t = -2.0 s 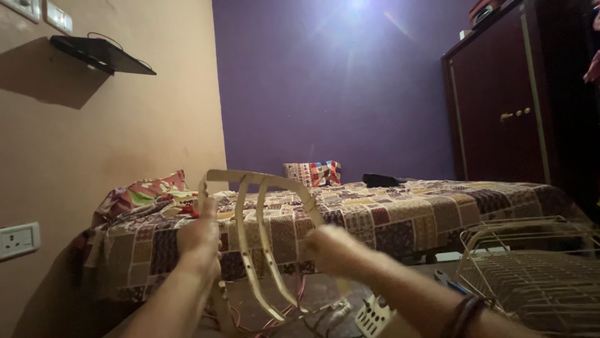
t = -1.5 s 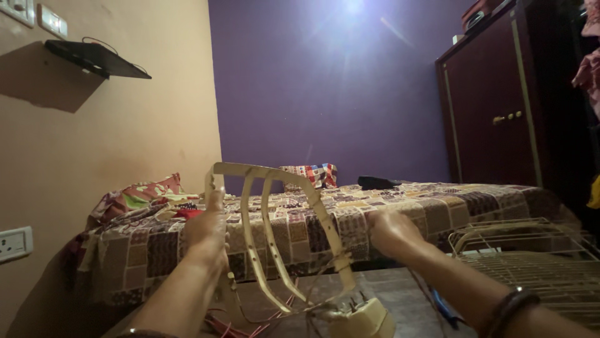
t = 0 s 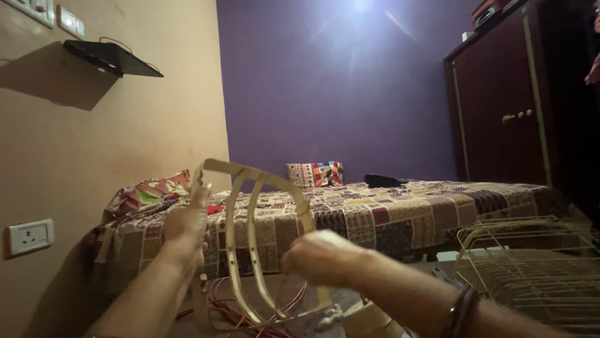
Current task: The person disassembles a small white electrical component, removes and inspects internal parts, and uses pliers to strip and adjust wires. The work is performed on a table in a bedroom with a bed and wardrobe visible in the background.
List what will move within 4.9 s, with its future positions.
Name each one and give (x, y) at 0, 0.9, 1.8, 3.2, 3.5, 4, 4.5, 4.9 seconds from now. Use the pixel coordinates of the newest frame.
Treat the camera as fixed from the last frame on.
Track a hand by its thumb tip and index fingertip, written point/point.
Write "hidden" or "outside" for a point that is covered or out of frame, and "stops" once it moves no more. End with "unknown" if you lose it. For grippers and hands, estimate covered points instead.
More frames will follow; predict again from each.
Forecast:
cream plastic ribbed frame: (255, 246) (256, 278) (248, 309) (243, 308) (245, 323) (229, 317) (226, 318) (241, 319)
long red electrical wire: (267, 308) (303, 278) (292, 303) (279, 242) (280, 266) (282, 268) (267, 311) (271, 253)
left hand: (208, 187)/(211, 217) (185, 244)/(193, 264) (184, 301)/(172, 299) (285, 236)/(281, 248) (279, 254)/(282, 254) (279, 299)/(288, 292) (259, 299)/(264, 296) (251, 211)/(256, 209)
right hand: (302, 265)/(306, 274) (323, 242)/(311, 244) (290, 241)/(287, 243) (273, 269)/(288, 265) (280, 278)/(280, 272) (279, 268)/(282, 265) (283, 292)/(293, 293) (275, 304)/(288, 296)

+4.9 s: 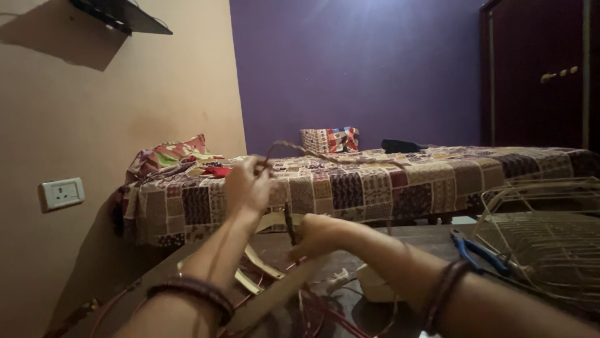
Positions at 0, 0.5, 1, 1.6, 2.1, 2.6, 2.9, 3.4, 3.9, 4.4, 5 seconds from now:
cream plastic ribbed frame: (258, 272) (281, 269) (277, 260) (282, 262) (264, 261) (274, 256) (276, 241) (269, 254) (256, 254) (258, 252) (281, 251)
long red electrical wire: (286, 211) (299, 183) (316, 159) (350, 169) (305, 143) (292, 118) (312, 118) (340, 139) (389, 98) (380, 82) (378, 133)
left hand: (266, 170)/(271, 168) (303, 234)/(307, 246) (311, 171)/(313, 173) (333, 175)/(338, 169) (292, 228)/(305, 212) (285, 178)/(286, 185) (291, 161)/(289, 165) (309, 194)/(312, 192) (336, 270)/(325, 261) (306, 196)/(309, 195) (359, 164)/(351, 164)
right hand: (290, 259)/(303, 253) (315, 141)/(311, 151) (297, 215)/(296, 218) (309, 188)/(311, 191) (321, 129)/(319, 126) (318, 154)/(326, 104) (296, 202)/(312, 206) (303, 205)/(305, 206) (336, 102)/(326, 114) (300, 206)/(289, 202) (301, 190)/(299, 198)

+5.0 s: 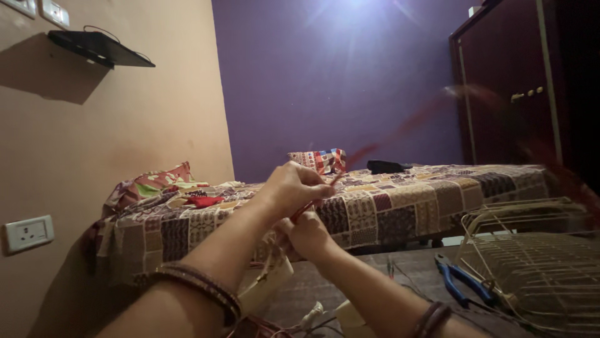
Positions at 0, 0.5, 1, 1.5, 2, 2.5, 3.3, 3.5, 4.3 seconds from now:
cream plastic ribbed frame: (258, 286) (255, 292) (246, 298) (270, 292) (267, 289) (247, 296) stops
long red electrical wire: (352, 161) (318, 163) (306, 173) (307, 176) (318, 164) (331, 153) (325, 169) (327, 153) (304, 129)
left hand: (334, 193)/(327, 192) (284, 235)/(280, 234) (283, 225)/(283, 226) (292, 180)/(289, 187) (285, 222)/(282, 201) (273, 240)/(273, 247) (307, 192)/(291, 175) (288, 219)/(292, 239) (291, 187)/(287, 205)
right hand: (279, 220)/(278, 228) (330, 151)/(317, 156) (346, 154)/(336, 158) (272, 235)/(274, 228) (299, 180)/(293, 193) (315, 161)/(308, 179) (293, 188)/(282, 202) (316, 153)/(305, 157) (268, 229)/(271, 244)

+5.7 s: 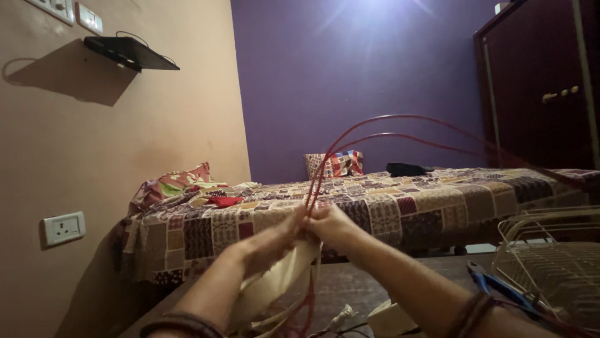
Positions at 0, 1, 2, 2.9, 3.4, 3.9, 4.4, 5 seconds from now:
cream plastic ribbed frame: (272, 282) (263, 308) (257, 285) (262, 297) (262, 297) (254, 294) (260, 289) (255, 278)
long red electrical wire: (323, 164) (314, 210) (298, 182) (292, 177) (304, 178) (314, 182) (297, 193) (297, 198)
left hand: (306, 209)/(307, 244) (297, 255)/(301, 268) (261, 202)/(268, 214) (247, 192)/(257, 203) (275, 188)/(296, 210) (292, 248)/(301, 251) (278, 233)/(285, 245) (253, 228)/(248, 235)
right hand: (302, 221)/(300, 234) (313, 234)/(315, 244) (278, 326)/(283, 309) (334, 290)/(331, 296) (268, 249)/(265, 259) (280, 223)/(279, 232) (305, 283)/(311, 273) (341, 252)/(339, 257)

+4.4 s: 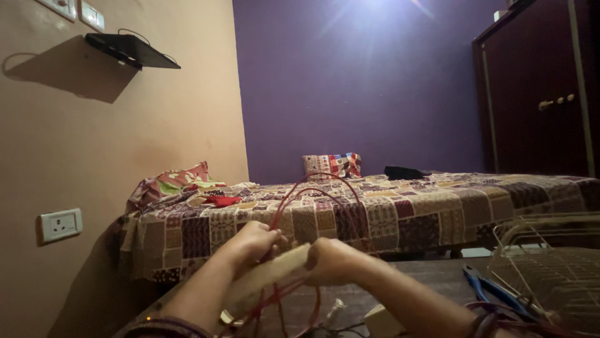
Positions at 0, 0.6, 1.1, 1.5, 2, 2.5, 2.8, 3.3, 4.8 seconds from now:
cream plastic ribbed frame: (262, 286) (257, 276) (254, 279) (266, 291) (253, 290) (258, 299) (256, 299) (268, 307) (293, 288)
long red electrical wire: (300, 192) (300, 198) (295, 183) (323, 159) (304, 181) (288, 188) (287, 196) (298, 201) (275, 211)
left hand: (280, 232)/(287, 244) (256, 227)/(251, 234) (253, 209)/(252, 214) (298, 173)/(307, 180) (277, 211)/(284, 243) (278, 217)/(285, 229) (273, 203)/(287, 225) (308, 270)/(316, 285) (306, 227)/(321, 242)
right hand: (307, 281)/(312, 271) (343, 251)/(340, 256) (365, 267)/(356, 263) (255, 262)/(263, 265) (284, 191)/(276, 200) (270, 258)/(271, 261) (267, 246)/(266, 249) (306, 185)/(300, 193) (295, 218)/(298, 222)

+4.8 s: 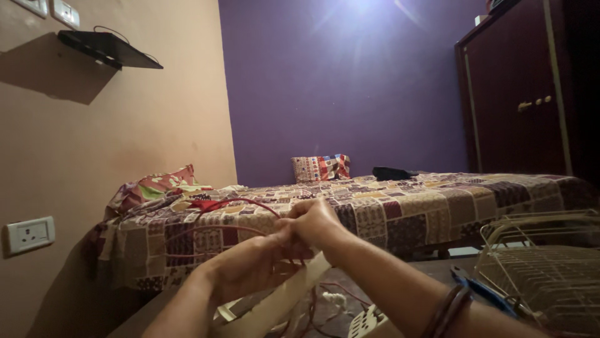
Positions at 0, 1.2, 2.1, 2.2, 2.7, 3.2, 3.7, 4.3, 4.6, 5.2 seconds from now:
cream plastic ribbed frame: (267, 302) (254, 318) (283, 307) (283, 307) (283, 307) (283, 307) (278, 312) (268, 316) (241, 316) (233, 302)
long red electrical wire: (258, 216) (252, 238) (243, 200) (253, 193) (314, 158) (400, 182) (419, 301) (430, 305) stops
left hand: (289, 233)/(305, 248) (274, 242)/(283, 253) (229, 189)/(242, 194) (253, 183)/(267, 192) (317, 189)/(307, 204) (338, 240)/(330, 240) (326, 266)/(314, 269) (270, 283)/(259, 278) (195, 298)/(191, 287) (162, 281)/(161, 291)
right hand: (279, 224)/(282, 227) (299, 269)/(304, 274) (322, 249)/(316, 242) (299, 233)/(294, 225) (328, 191)/(321, 198) (390, 202)/(378, 205) (409, 255)/(414, 260) (315, 292)/(328, 279) (315, 304)/(327, 301) (311, 280)/(313, 279)

